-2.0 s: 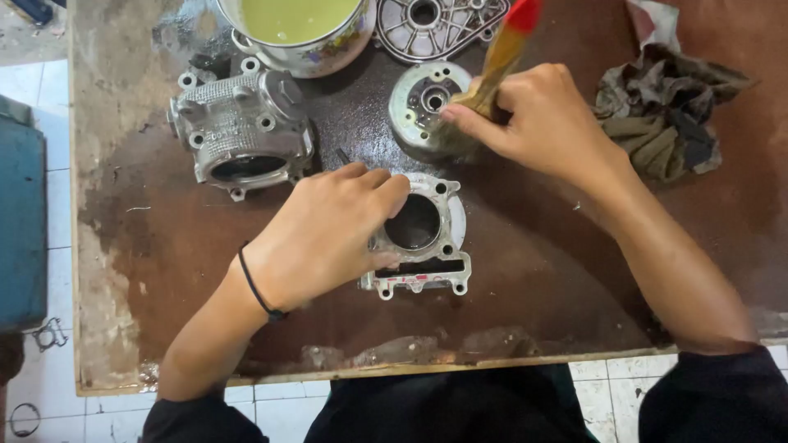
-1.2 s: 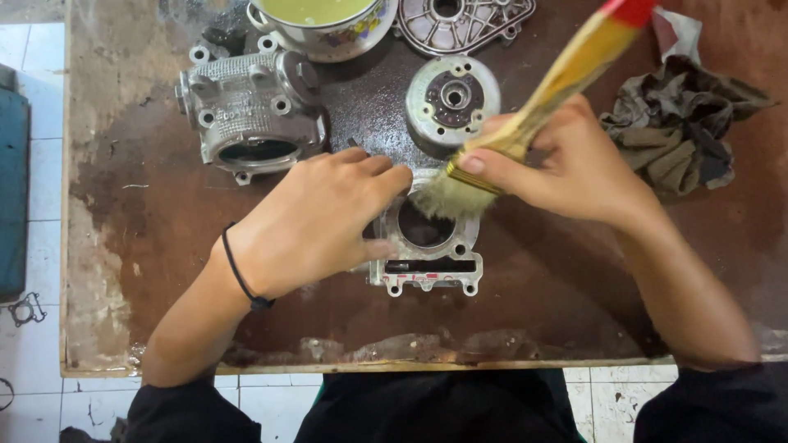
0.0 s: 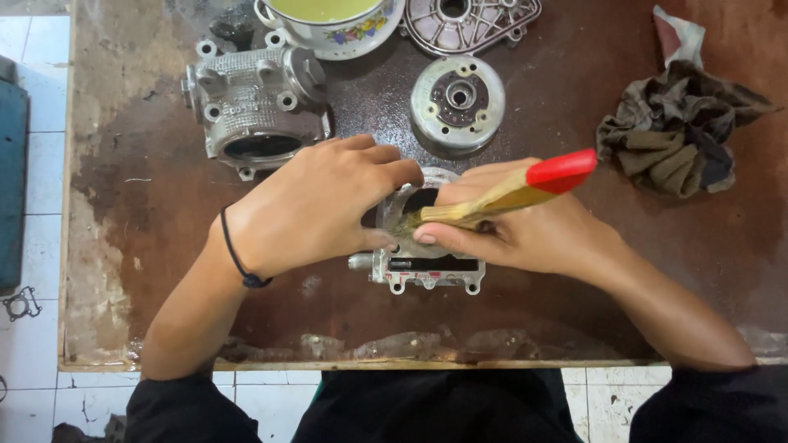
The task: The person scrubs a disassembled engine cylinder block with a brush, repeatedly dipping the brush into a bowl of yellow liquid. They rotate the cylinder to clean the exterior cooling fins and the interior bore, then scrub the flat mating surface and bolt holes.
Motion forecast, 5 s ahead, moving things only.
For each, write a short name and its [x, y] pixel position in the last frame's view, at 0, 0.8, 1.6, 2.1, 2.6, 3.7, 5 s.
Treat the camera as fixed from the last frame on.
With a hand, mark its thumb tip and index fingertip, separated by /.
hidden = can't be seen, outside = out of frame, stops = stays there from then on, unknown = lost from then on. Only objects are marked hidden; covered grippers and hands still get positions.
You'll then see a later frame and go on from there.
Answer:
wooden paintbrush with red tip: [480, 208] [622, 145] [670, 124] [690, 120] [683, 122] [520, 100] [608, 61]
finned metal engine cylinder block: [425, 236] [425, 236] [433, 231] [425, 231] [416, 232] [365, 220] [432, 226]
left hand: [385, 250]/[409, 176] [418, 238]/[453, 198] [457, 269]/[415, 251] [446, 295]/[480, 202] [424, 293]/[473, 202] [365, 282]/[315, 170] [413, 284]/[417, 140]
right hand: [424, 238]/[456, 224] [538, 159]/[560, 151] [601, 136]/[614, 138] [629, 128]/[632, 142] [631, 124]/[627, 125] [456, 127]/[470, 114] [555, 68]/[545, 88]

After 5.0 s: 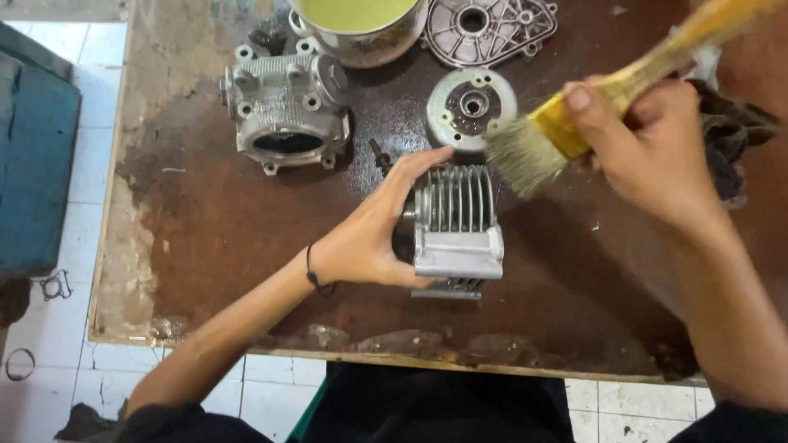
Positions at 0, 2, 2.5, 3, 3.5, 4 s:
wooden paintbrush with red tip: [622, 89] hidden hidden outside [470, 122] [453, 160]
finned metal engine cylinder block: [453, 230] [451, 230] [451, 231] [457, 233] [463, 245] [465, 244]
left hand: [432, 285]/[444, 152] [455, 302]/[397, 207] [454, 306]/[396, 211] [461, 308]/[401, 211] [459, 307]/[407, 210] [460, 309]/[409, 202]

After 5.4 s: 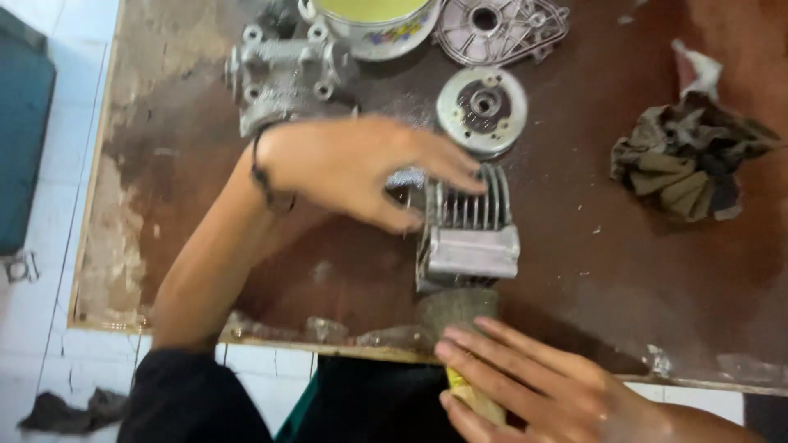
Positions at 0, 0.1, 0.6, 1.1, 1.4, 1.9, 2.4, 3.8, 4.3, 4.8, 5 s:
wooden paintbrush with red tip: [474, 391] [478, 376] [469, 353] [492, 345] [548, 136] [535, 148] [564, 92] [564, 140] [554, 135] [539, 99] [537, 155]
left hand: [407, 228]/[484, 184] [429, 191]/[486, 169] [469, 174]/[503, 129] [467, 172]/[501, 108] [460, 165]/[488, 110] [393, 95]/[408, 19] [480, 126]/[487, 83] [521, 54]/[573, 129] [526, 31]/[592, 117] [529, 104]/[553, 144] [523, 101]/[549, 142]
right hand: [463, 397]/[454, 384] [453, 378]/[449, 366] [450, 376]/[441, 355] [479, 383]/[468, 358] [534, 170]/[528, 163] [499, 162]/[499, 161] [518, 139]/[517, 124] [524, 165]/[513, 149] [506, 190]/[498, 175] [501, 151]/[495, 141] [499, 165]/[495, 158]

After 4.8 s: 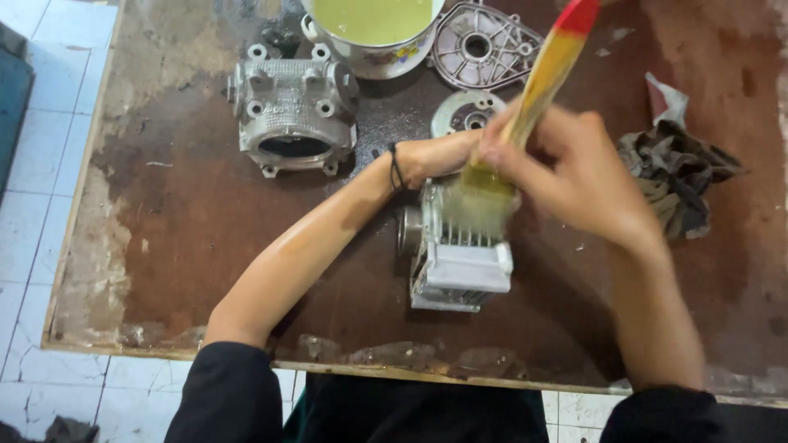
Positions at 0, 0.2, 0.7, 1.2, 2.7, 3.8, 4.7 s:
wooden paintbrush with red tip: [520, 128] [520, 177] [511, 181] [476, 246] [521, 139] [534, 153] [513, 147]
left hand: [506, 132]/[526, 169] [500, 129]/[522, 167] [498, 121]/[524, 159] [512, 127]/[545, 171] [496, 103]/[510, 58] [507, 138]/[581, 80] [506, 114]/[549, 44]
right hand: [487, 173]/[480, 164] [487, 186]/[482, 180] [480, 189]/[479, 175] [450, 234]/[451, 216] [488, 177]/[484, 165] [487, 186]/[499, 165] [483, 184]/[484, 169]

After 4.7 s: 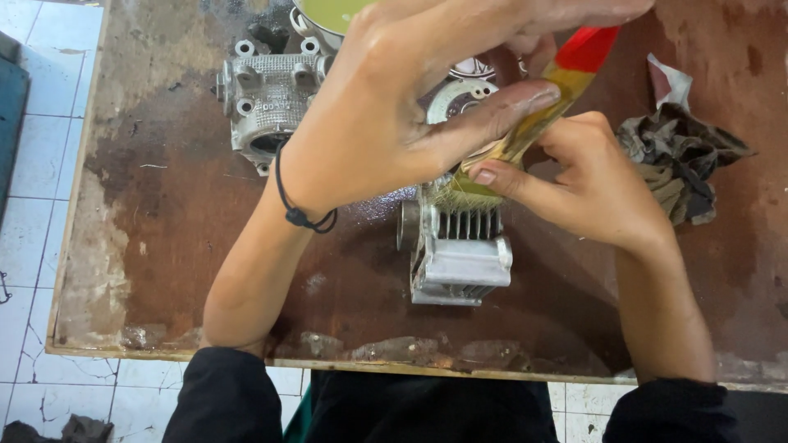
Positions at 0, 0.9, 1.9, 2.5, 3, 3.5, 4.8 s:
wooden paintbrush with red tip: [517, 138] [520, 157] [518, 182] [504, 203] [491, 166] [506, 166] [561, 161]
left hand: [508, 104]/[556, 25] [536, 125]/[605, 57] [429, 122]/[459, 55] [440, 116]/[473, 49] [456, 124]/[496, 51] [465, 136]/[500, 67] [526, 206]/[596, 92]
right hand: [485, 177]/[486, 161] [490, 207]/[486, 182] [473, 219]/[461, 188] [463, 236]/[444, 207] [467, 197]/[464, 181] [470, 200]/[468, 180] [494, 193]/[472, 164]

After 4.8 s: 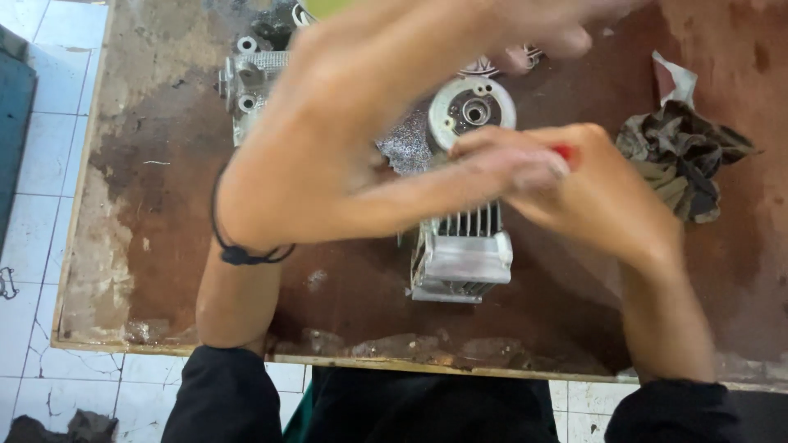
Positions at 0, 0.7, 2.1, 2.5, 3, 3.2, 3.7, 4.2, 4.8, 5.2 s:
wooden paintbrush with red tip: [552, 160] [506, 217] [495, 99] [486, 99] [492, 103] [453, 114] [450, 133] [441, 131] [483, 106] [490, 123]
left hand: [504, 215]/[566, 101] [434, 156]/[468, 72] [410, 145]/[455, 69] [383, 148]/[419, 72] [346, 139]/[356, 62] [376, 141]/[380, 64] [449, 153]/[484, 84] [431, 161]/[473, 90] [449, 172]/[475, 112] [471, 167]/[493, 99]
right hand: [486, 193]/[463, 165] [464, 230]/[446, 200] [468, 146]/[457, 133] [467, 131]/[461, 133] [478, 131]/[482, 133] [466, 167]/[464, 154] [448, 156]/[440, 130] [446, 164]/[441, 145] [469, 144]/[460, 126] [479, 160]/[473, 147]

